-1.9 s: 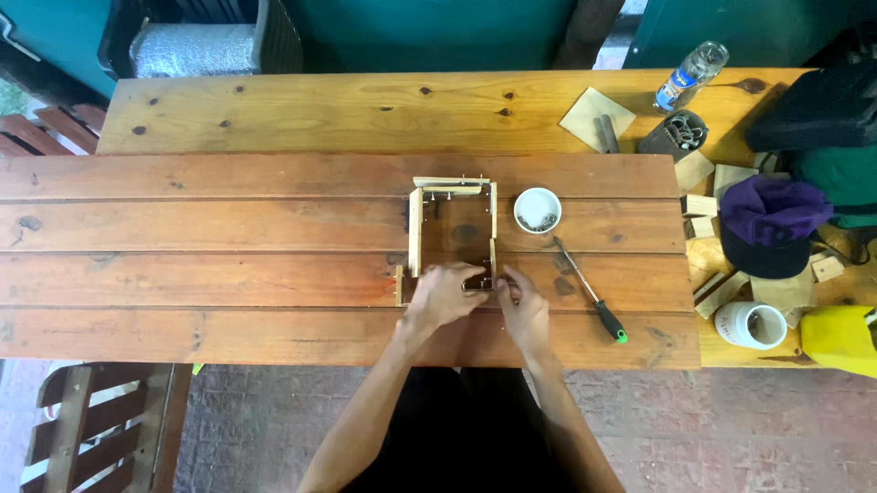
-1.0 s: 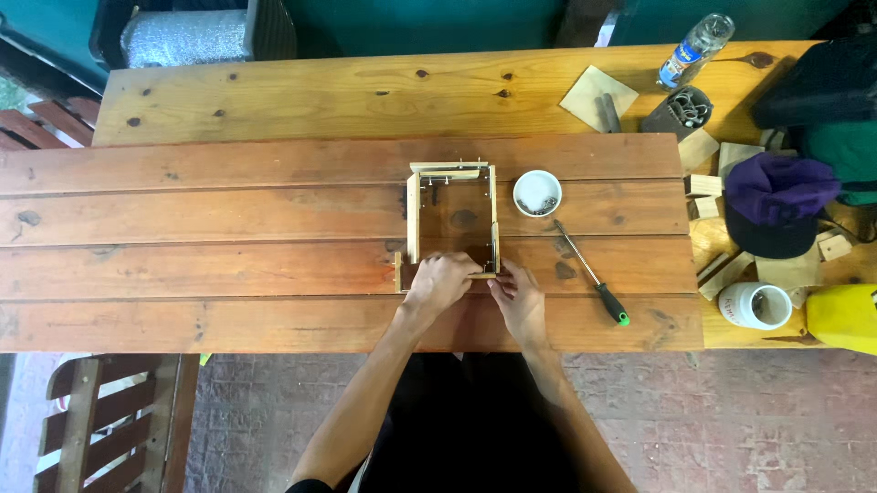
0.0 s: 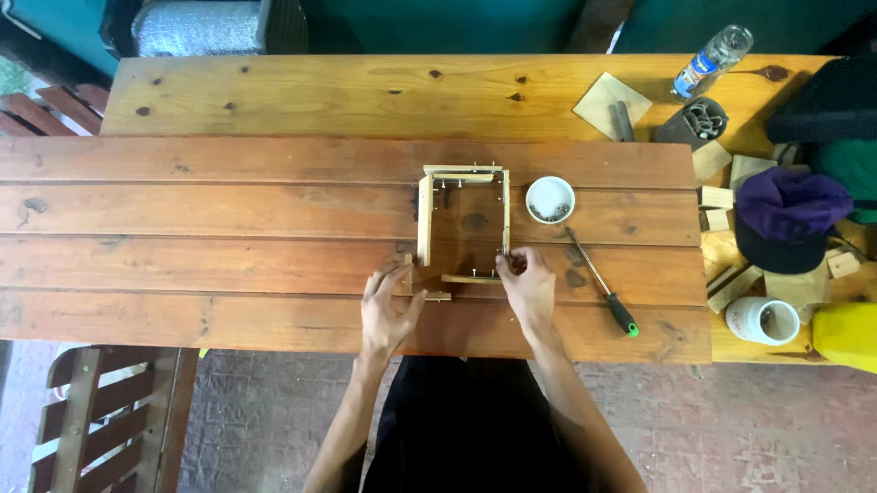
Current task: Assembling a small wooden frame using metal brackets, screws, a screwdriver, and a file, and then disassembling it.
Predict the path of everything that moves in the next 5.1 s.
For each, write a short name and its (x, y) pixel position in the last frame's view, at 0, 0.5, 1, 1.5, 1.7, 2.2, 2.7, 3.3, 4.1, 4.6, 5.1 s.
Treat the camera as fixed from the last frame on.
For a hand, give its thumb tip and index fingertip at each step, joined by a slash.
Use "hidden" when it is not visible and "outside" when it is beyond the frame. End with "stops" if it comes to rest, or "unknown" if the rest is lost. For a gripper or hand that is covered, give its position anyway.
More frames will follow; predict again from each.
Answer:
long L-shaped wooden corner piece: (426, 196) (426, 196) (426, 196) (420, 196) (419, 196) (418, 192) (420, 188) (414, 185) (402, 191) (407, 187) (419, 183)
left hand: (425, 289)/(413, 263) (422, 306)/(405, 273) (405, 271)/(382, 256) (431, 255)/(411, 239) (424, 252)/(411, 238) (426, 244)/(409, 226) (425, 190)/(412, 178) (412, 184)/(401, 173) (407, 233)/(393, 211) (420, 186)/(394, 162) (424, 185)/(414, 171)
right hand: (499, 258)/(511, 257) (498, 259)/(508, 261) (481, 274)/(481, 268) (481, 289)/(482, 270) (482, 287)/(485, 267) (488, 291)/(487, 263) (486, 265)/(487, 244) (487, 267)/(487, 244) (483, 270)/(486, 246) (487, 237)/(494, 215) (493, 176)/(492, 157)

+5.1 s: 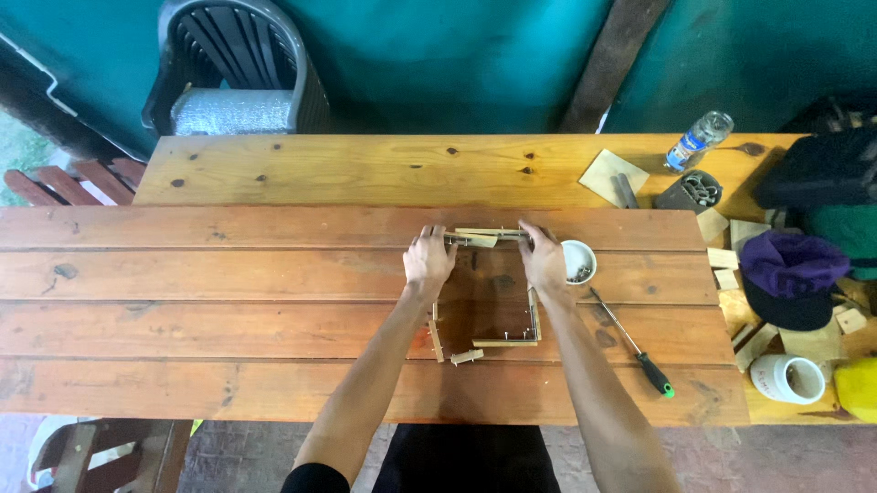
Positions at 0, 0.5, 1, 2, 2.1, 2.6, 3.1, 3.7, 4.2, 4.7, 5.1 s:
long L-shaped wooden corner piece: (447, 245) (418, 237) (422, 240) (452, 242) (456, 243) (455, 242) (452, 243) (453, 243) (444, 248) stops
left hand: (454, 247)/(443, 235) (423, 241)/(411, 232) (428, 242)/(418, 232) (461, 244)/(456, 227) (465, 244)/(461, 229) (460, 244)/(458, 230) (460, 243)/(459, 232) (462, 244)/(458, 230) (449, 257)/(437, 242) (447, 249)/(443, 235) (446, 248)/(433, 229)
right hand: (520, 239)/(518, 221) (532, 235)/(530, 224) (532, 238)/(530, 227) (523, 241)/(524, 220) (522, 240)/(523, 219) (522, 243)/(524, 221) (520, 247)/(536, 216) (525, 261)/(545, 222) (530, 260)/(539, 227) (523, 261)/(525, 227) (522, 259)/(527, 224)

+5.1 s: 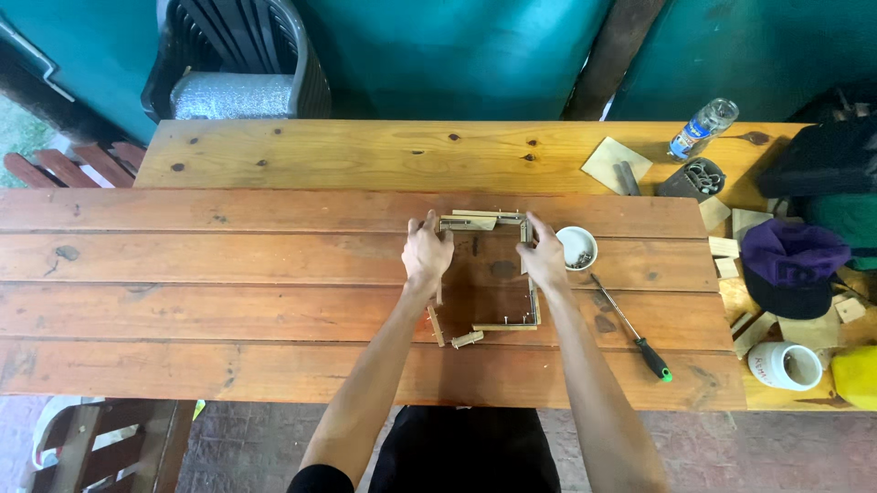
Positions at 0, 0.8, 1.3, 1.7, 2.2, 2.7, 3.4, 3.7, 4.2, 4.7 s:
left hand: (447, 234)/(434, 215) (444, 232)/(431, 212) (440, 324)/(424, 321) (442, 323)/(433, 318) (440, 327)/(432, 319) (430, 324)/(425, 316) (430, 321)/(424, 313) (434, 324)/(422, 313) (420, 292)/(413, 281) (427, 295)/(421, 286)
right hand: (523, 245)/(528, 211) (524, 244)/(529, 213) (472, 343)/(462, 332) (465, 350)/(457, 338) (463, 352)/(454, 344) (479, 352)/(475, 330) (481, 344)/(474, 333) (476, 346)/(473, 330) (467, 346)/(464, 335) (468, 349)/(467, 339)

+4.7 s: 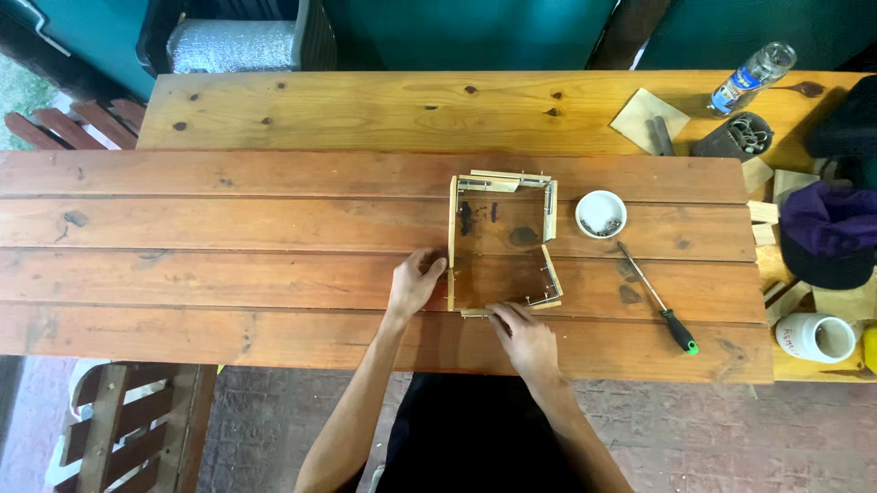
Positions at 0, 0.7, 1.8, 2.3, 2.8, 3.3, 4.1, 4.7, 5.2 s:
left hand: (446, 262)/(440, 253) (471, 327)/(450, 271) (483, 324)/(459, 278) (508, 341)/(475, 310) (530, 314)/(535, 311) (517, 310)/(528, 307) (474, 321)/(472, 302) (466, 317)/(472, 305) (472, 321)/(473, 293)
right hand: (489, 318)/(488, 308) (544, 311)/(546, 281) (546, 311)/(553, 287) (564, 317)/(569, 290) (557, 295)/(539, 300) (545, 288)/(551, 278) stops

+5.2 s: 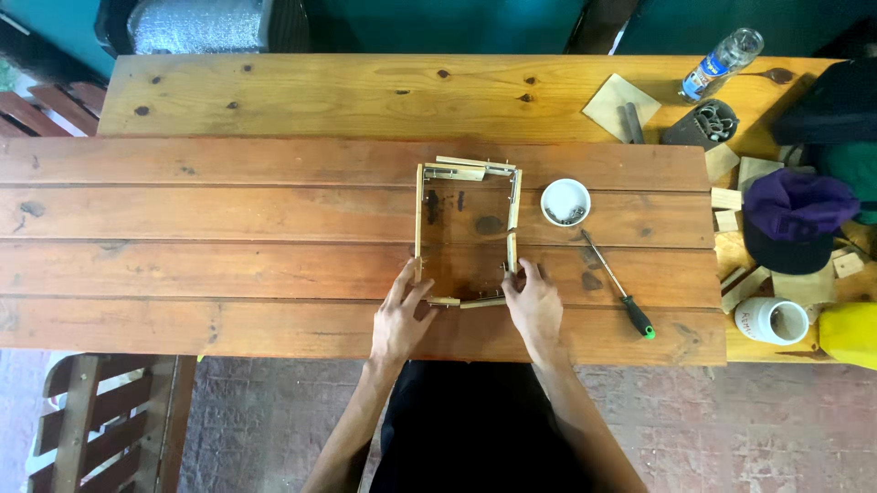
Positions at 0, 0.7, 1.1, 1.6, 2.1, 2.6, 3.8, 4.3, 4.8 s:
small L-shaped wooden corner piece: (418, 285) (418, 286) (417, 286) (419, 287) (419, 290) (435, 303) (418, 290) stops
screwdriver with black and green handle: (621, 290) (621, 290) (621, 290) (621, 290) (621, 290) (621, 290) (621, 290) (625, 295) (496, 277)
left hand: (435, 311)/(434, 283) (435, 307)/(436, 292) (436, 307)/(437, 293) (445, 311)/(433, 275) (420, 253)/(397, 224) (421, 246)/(412, 220) (435, 202)/(419, 177) (410, 198)/(411, 205) (430, 206)/(432, 191)
right hand: (509, 276)/(518, 266) (507, 275)/(519, 266) (507, 275)/(518, 267) (501, 260)/(525, 252) (506, 230)/(529, 205) (515, 230)/(517, 203) (544, 235)/(558, 214) (628, 309)/(635, 302) (505, 296)/(498, 274)

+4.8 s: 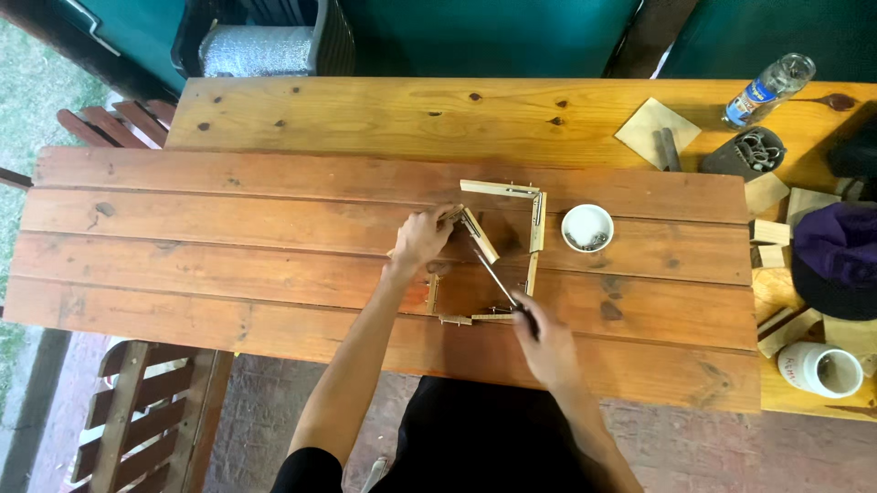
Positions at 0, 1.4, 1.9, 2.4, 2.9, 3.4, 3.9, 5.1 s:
screwdriver with black and green handle: (508, 296) (493, 276) (493, 276) (489, 268) (494, 261) (498, 265) (499, 277) (470, 282)
left hand: (451, 222)/(454, 208) (453, 222)/(458, 209) (454, 224)/(462, 210) (455, 223)/(461, 210) (456, 221)/(464, 208) (458, 221)/(465, 207) (449, 232)/(458, 206) (436, 235)/(447, 225)
right hand: (516, 316)/(511, 293) (504, 291)/(492, 269) (498, 294)/(489, 271) (496, 290)/(487, 274) (500, 283)/(489, 270) (503, 280)/(491, 264) (499, 290)/(493, 273) (478, 306)/(470, 284)

